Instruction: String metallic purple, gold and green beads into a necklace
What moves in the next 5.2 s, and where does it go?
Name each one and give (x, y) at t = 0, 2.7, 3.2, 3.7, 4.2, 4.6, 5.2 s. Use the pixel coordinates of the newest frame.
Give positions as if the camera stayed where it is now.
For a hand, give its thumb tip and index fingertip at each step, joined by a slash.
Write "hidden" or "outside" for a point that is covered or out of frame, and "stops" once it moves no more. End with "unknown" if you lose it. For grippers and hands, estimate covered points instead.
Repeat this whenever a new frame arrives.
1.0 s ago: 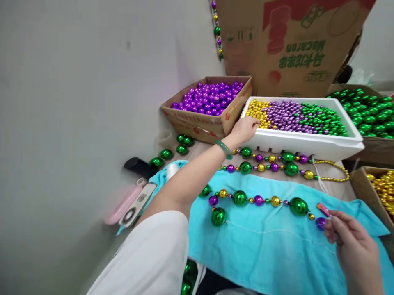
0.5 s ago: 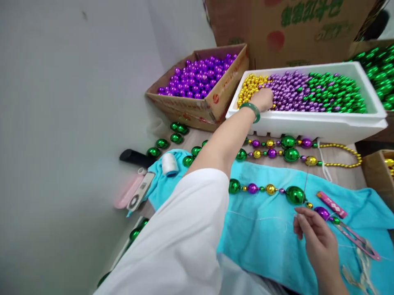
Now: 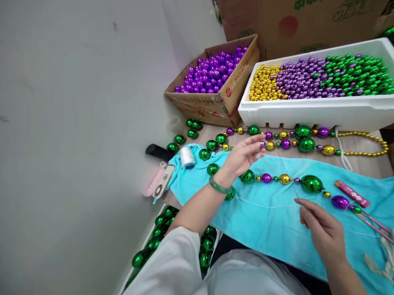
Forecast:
long beading needle with thread: (292, 188) hidden (281, 191) (267, 197) (265, 196) (270, 197) (272, 196)
small light purple bead: (262, 144) hidden (290, 213) (278, 215) (276, 213) (278, 211) (279, 210)
large gold bead: hidden outside (244, 178) (242, 173) (241, 172) (251, 180) (253, 181)
left hand: (261, 143)/(266, 137) outside (240, 175)/(244, 169) (237, 168)/(245, 171) (235, 168)/(243, 171) (248, 181)/(249, 176) (250, 184)/(254, 177)

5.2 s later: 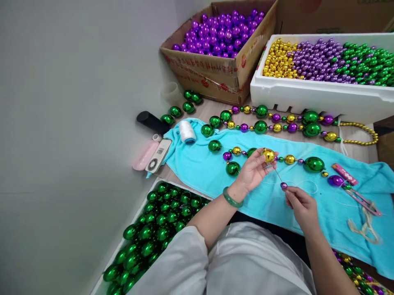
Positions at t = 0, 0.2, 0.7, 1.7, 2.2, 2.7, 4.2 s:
long beading needle with thread: (278, 175) (283, 178) (284, 171) (278, 167) (316, 148) (320, 151) (307, 158)
small light purple bead: (284, 186) (287, 186) (286, 180) (281, 178) (317, 169) (326, 172) (317, 184)
large gold bead: (268, 156) (277, 163) (284, 170) (277, 170) (316, 159) (324, 163) (313, 172)
left hand: (268, 158)/(268, 154) (275, 163)/(273, 156) (284, 171)/(281, 163) (279, 169)/(277, 163) (289, 98)/(292, 96) (345, 64)/(346, 68) (309, 132)/(310, 116)
right hand: (287, 193)/(284, 192) (288, 192)/(285, 191) (286, 184)/(284, 184) (282, 183)/(281, 184) (316, 175)/(312, 174) (326, 177)/(320, 174) (318, 190)/(316, 188)

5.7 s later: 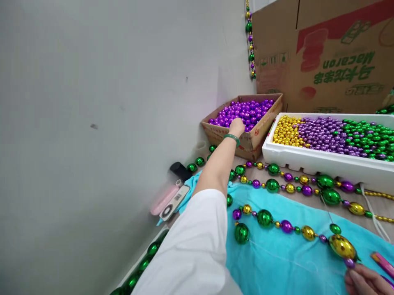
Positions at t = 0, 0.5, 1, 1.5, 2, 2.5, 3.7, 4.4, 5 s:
long beading needle with thread: hidden hidden (315, 215) (308, 226) (312, 237) (312, 237) (316, 237) (324, 245) (321, 250)
small light purple bead: hidden hidden (333, 249) (330, 266) (337, 280) (336, 278) (335, 274) (339, 274) (328, 280)
large gold bead: hidden hidden (326, 235) (320, 249) (325, 260) (324, 258) (325, 256) (329, 257) (323, 264)
small green bead: hidden hidden (317, 220) (310, 230) (314, 239) (313, 239) (316, 236) (320, 238) (321, 251)
large purple bead: hidden hidden (257, 121) (282, 191) (287, 196) (290, 195) (304, 210) (313, 226) (320, 244)
left hand: (245, 124)/(243, 124) (245, 132)/(243, 126) (253, 119)/(258, 120) (276, 187)/(284, 184) (283, 195)/(294, 198) (280, 193)/(299, 204) (303, 213)/(302, 208) (314, 225)/(313, 223) (322, 234)/(322, 236)

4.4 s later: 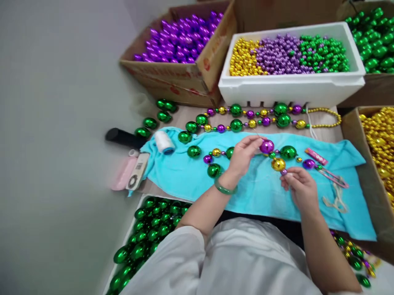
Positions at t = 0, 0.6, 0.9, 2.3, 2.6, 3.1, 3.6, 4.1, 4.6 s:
long beading needle with thread: (273, 157) (272, 162) (268, 158) hidden hidden hidden (331, 158) (330, 132) (301, 137)
small light purple bead: (284, 172) (278, 179) (277, 177) (269, 188) (270, 188) (256, 179) (244, 171) stops
large gold bead: (278, 165) (275, 171) (273, 169) (267, 180) (271, 181) (261, 176) (252, 172) (250, 175) (250, 175)
small green bead: (273, 156) (274, 164) (269, 159) hidden (276, 176) (268, 175) (261, 174) (261, 178) (261, 178)
large purple bead: (267, 147) (271, 157) (265, 150) (276, 175) (284, 172) (277, 173) (270, 174) stops
left hand: (264, 142)/(264, 141) (270, 146)/(270, 148) (263, 139)/(262, 142) (291, 137)/(291, 139) (287, 142)/(290, 138) (259, 179)/(260, 182) (231, 168)/(230, 172) (229, 90)/(231, 91) unknown
right hand: (285, 176)/(287, 173) (278, 178)/(278, 176) (277, 177)/(277, 174) (278, 170)/(276, 169) (300, 165)/(300, 164) unknown

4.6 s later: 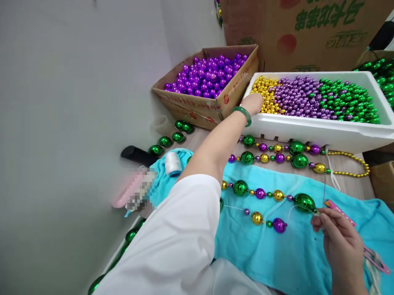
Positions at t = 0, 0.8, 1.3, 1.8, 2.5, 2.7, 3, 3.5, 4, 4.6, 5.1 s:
long beading needle with thread: (324, 188) (302, 204) (281, 206) (279, 210) (292, 197) (286, 201) (268, 220) (262, 213) (266, 216) (275, 222) (304, 185)
small gold bead: hidden (273, 149) (261, 179) (258, 182) (298, 228) (291, 226) (277, 235) (276, 240) (280, 239) (280, 236) (317, 243)
large green bead: (202, 181) (202, 181) (202, 181) (202, 181) (202, 181) (203, 185) (208, 185) (240, 181) (242, 189) (272, 225) (314, 228)
right hand: (320, 216)/(319, 210) (310, 236)/(307, 230) (298, 246)/(294, 241) (299, 249)/(295, 244) (296, 244)/(299, 231) (290, 237)/(294, 229) (278, 245)/(279, 240) (280, 253)/(278, 248) (286, 252)/(282, 247) (282, 246)/(282, 240) (315, 246)/(317, 239)

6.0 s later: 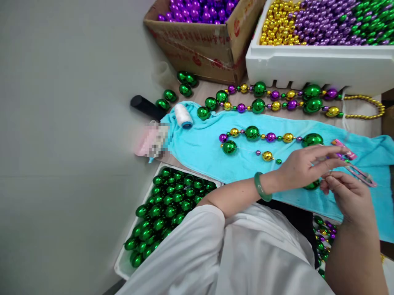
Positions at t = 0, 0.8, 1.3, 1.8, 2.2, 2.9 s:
long beading needle with thread: (330, 170) hidden hidden hidden (368, 145) hidden
small light purple bead: (259, 152) (259, 152) (254, 156) (240, 144) (236, 144) (227, 143)
large gold bead: (268, 156) (268, 156) (261, 160) (249, 146) (243, 147) (234, 146)
small green bead: (279, 161) (273, 163) (269, 164) (258, 147) (251, 151) hidden
large purple bead: hidden hidden (278, 167) (267, 149) (258, 152) hidden
small gold bead: hidden hidden (286, 171) (278, 150) (266, 157) hidden
large green bead: (312, 183) (305, 178) (300, 173) (291, 153) (282, 165) (261, 158)
left hand: (341, 162)/(347, 151) (289, 196)/(303, 168) (250, 165)/(259, 146) (215, 140)/(226, 136) (243, 150)/(249, 136) (263, 163)/(262, 154)

